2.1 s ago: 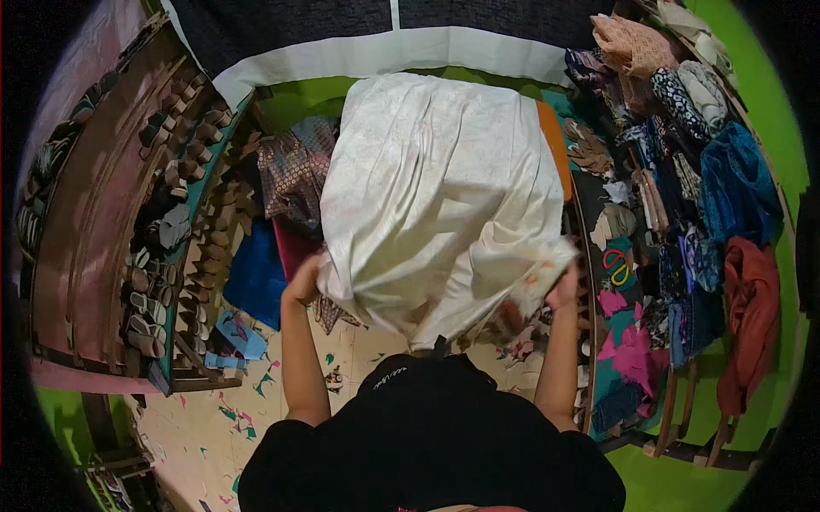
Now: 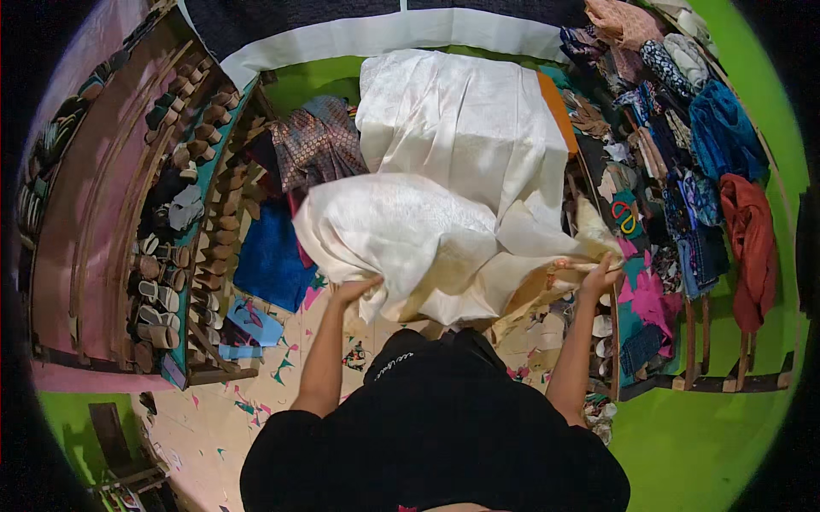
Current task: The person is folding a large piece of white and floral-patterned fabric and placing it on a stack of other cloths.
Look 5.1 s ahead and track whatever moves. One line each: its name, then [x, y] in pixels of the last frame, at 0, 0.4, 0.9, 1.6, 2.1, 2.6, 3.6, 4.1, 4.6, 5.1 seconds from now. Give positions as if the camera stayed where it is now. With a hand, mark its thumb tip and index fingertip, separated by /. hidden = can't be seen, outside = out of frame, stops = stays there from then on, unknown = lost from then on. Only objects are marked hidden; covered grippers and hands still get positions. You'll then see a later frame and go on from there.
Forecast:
large white floral fabric: [448, 211] [450, 170] [457, 164] [460, 185] [459, 201] [461, 193] [477, 170] [470, 166] [482, 160] [498, 149]
left hand: [372, 277]/[360, 273] [406, 184]/[429, 193] [406, 275]/[403, 266] [327, 222]/[316, 200] [324, 253]/[305, 232] [365, 260]/[360, 236] [421, 213]/[411, 162] [427, 210]/[411, 191] [431, 193]/[427, 191] [489, 182]/[475, 174]
right hand: [607, 250]/[610, 251] [439, 231]/[451, 202] [511, 144]/[511, 127] [569, 208]/[574, 203] [571, 225]/[576, 215] [545, 218]/[553, 203] [532, 185]/[531, 185] [516, 197]/[524, 190] [524, 189]/[524, 185] [506, 195]/[508, 189]

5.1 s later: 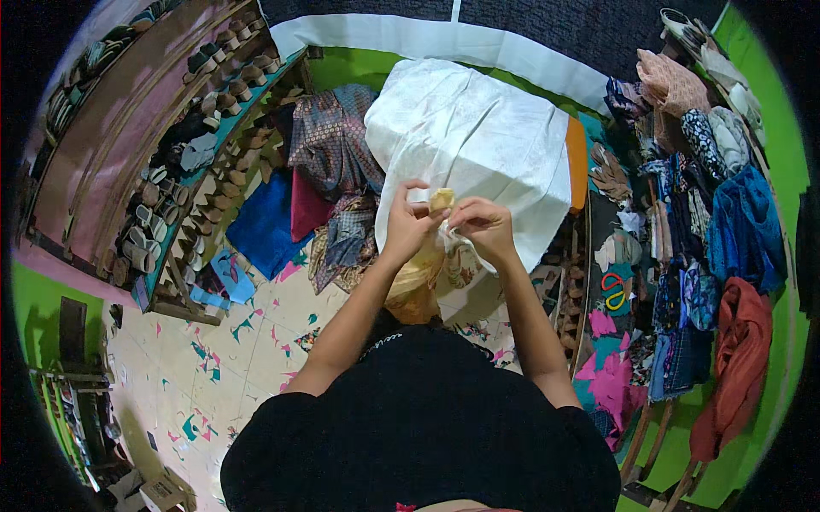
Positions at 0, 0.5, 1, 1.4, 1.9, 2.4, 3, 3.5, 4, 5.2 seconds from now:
large white floral fabric: [461, 177] [458, 176] [459, 180] [457, 182] [459, 183] [452, 188] [455, 189] [474, 184] [470, 189] [450, 129]
left hand: [444, 209]/[431, 197] [449, 229]/[445, 221] [440, 218]/[418, 200] [430, 217]/[423, 208] [440, 234]/[442, 220] [437, 240]/[425, 217] [357, 249]/[345, 240] [388, 287]/[392, 288] [338, 330]/[323, 297] [395, 248]/[401, 233]
right hand: [455, 228]/[456, 222] [466, 213]/[463, 211] [468, 217]/[467, 216] [432, 269]/[432, 264] [452, 209]/[458, 204] [467, 159]/[470, 171] [570, 119]/[567, 125] [627, 120]/[613, 121] [591, 231]/[587, 247] [498, 24]/[492, 37]

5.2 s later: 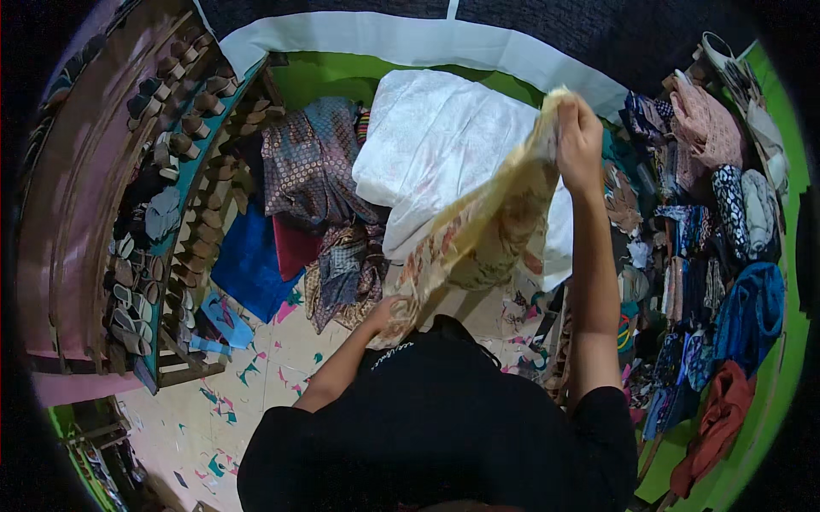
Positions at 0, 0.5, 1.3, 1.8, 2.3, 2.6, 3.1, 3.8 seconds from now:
large white floral fabric: [468, 211] [454, 171] [471, 164] [452, 125] [519, 17] [524, 1] [513, 94] [514, 66]
left hand: [403, 321]/[406, 300] [309, 212]/[308, 198] [351, 163]/[348, 168] [380, 19]/[389, 20] outside outside [418, 50]/[415, 43] [457, 22]/[464, 29]
right hand: [568, 96]/[550, 108] [570, 40]/[565, 50] [495, 224]/[497, 193] [456, 137]/[461, 130] [577, 58]/[591, 52] [609, 59]/[624, 46] [605, 154]/[615, 136] [590, 91]/[585, 98]

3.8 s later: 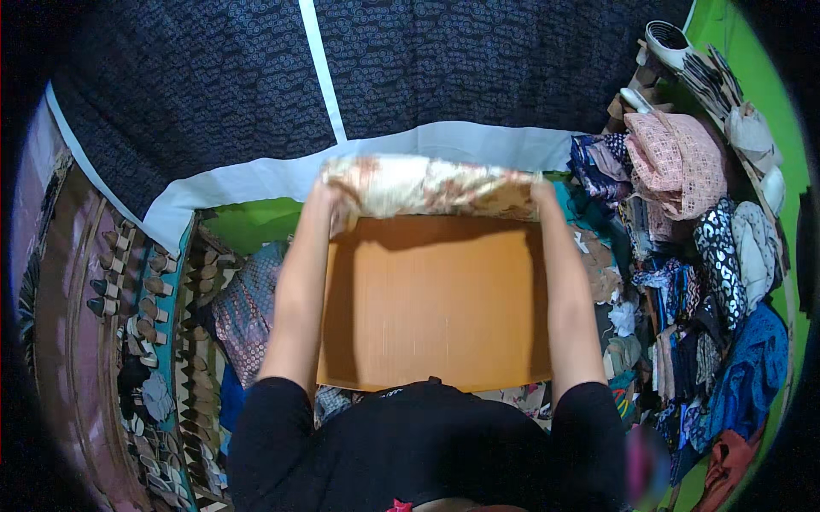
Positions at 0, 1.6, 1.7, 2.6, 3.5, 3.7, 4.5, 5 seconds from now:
large white floral fabric: [433, 188] [428, 106] [431, 99] [421, 319] [427, 391] [429, 405] [429, 407] [413, 461]
left hand: [351, 163]/[365, 164] [227, 60]/[250, 43] [221, 46]/[242, 29] [317, 363]/[329, 357] [332, 452]/[323, 446] [328, 465]/[320, 458] [334, 470]/[328, 470] [359, 496]/[357, 496]
right hand: [530, 175]/[526, 184] [564, 70]/[566, 62] [592, 72]/[598, 65] [542, 318]/[530, 328] [554, 427]/[561, 418] [553, 451]/[558, 444] [566, 455]/[571, 449] [501, 451]/[501, 448]

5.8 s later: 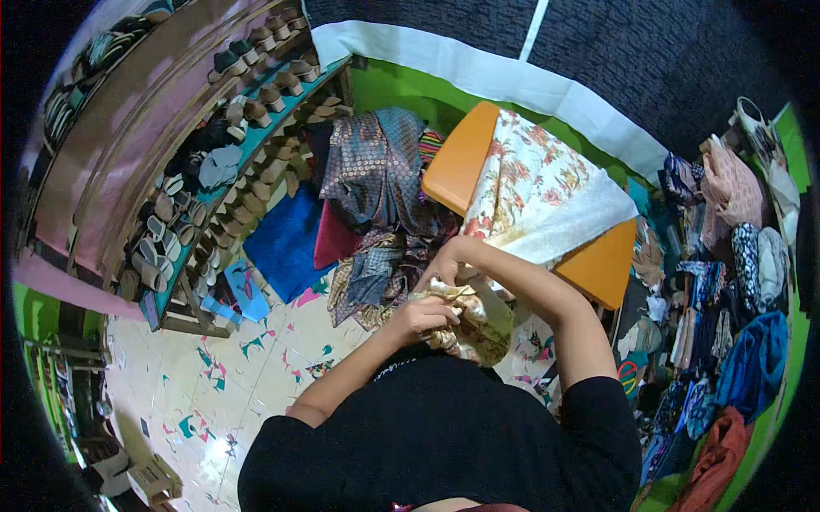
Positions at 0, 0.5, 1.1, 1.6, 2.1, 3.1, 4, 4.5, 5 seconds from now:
large white floral fabric: [519, 224] [515, 174] [544, 169] [544, 138] [523, 121] [592, 65] [609, 56] [583, 112] [590, 122]
left hand: [443, 327]/[440, 323] [428, 216]/[388, 165] [484, 163]/[460, 144] [529, 182]/[528, 147] [486, 155]/[478, 143] [565, 20]/[574, 28] outside [534, 65]/[534, 66] [542, 40]/[531, 26]
right hand: [454, 290]/[423, 289] [473, 179]/[457, 161] [522, 149]/[523, 135] [523, 117]/[519, 112] [547, 83]/[551, 79] [633, 92]/[632, 91] [682, 67]/[676, 61] [640, 92]/[648, 86] [625, 209]/[627, 204]

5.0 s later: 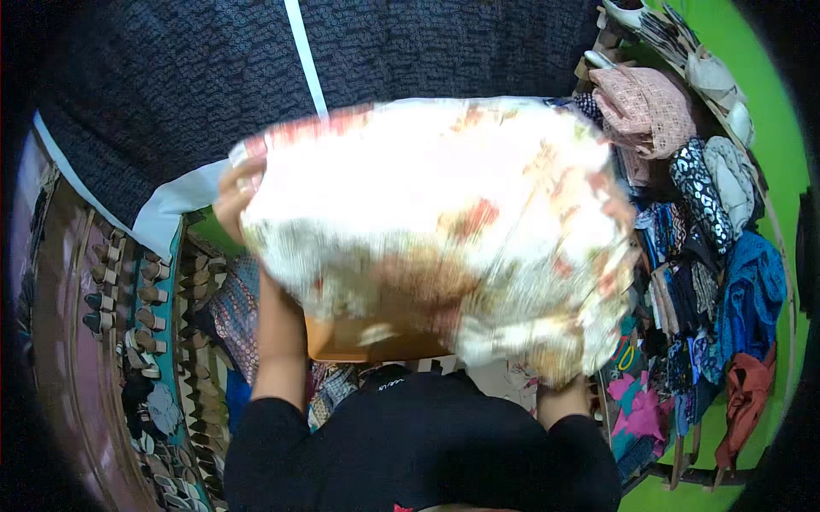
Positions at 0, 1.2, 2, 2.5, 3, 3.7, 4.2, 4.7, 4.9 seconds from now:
large white floral fabric: [436, 230] [457, 432] [459, 482] [455, 450] [419, 266] [426, 277] [426, 297] [428, 307] [421, 280]
left hand: [287, 186]/[258, 177] [383, 489]/[376, 473] outside [345, 484]/[358, 473] [340, 253]/[352, 254] [367, 311]/[350, 304] [368, 378]/[357, 368] [368, 388]/[353, 381] [357, 344]/[341, 336]
right hand: [537, 270]/[536, 254] [550, 453]/[541, 447] [595, 468]/[583, 456] [589, 399]/[573, 386] [497, 224]/[486, 239] [498, 288]/[502, 286] [501, 345]/[505, 340] [496, 368]/[504, 364] [490, 348]/[503, 347]

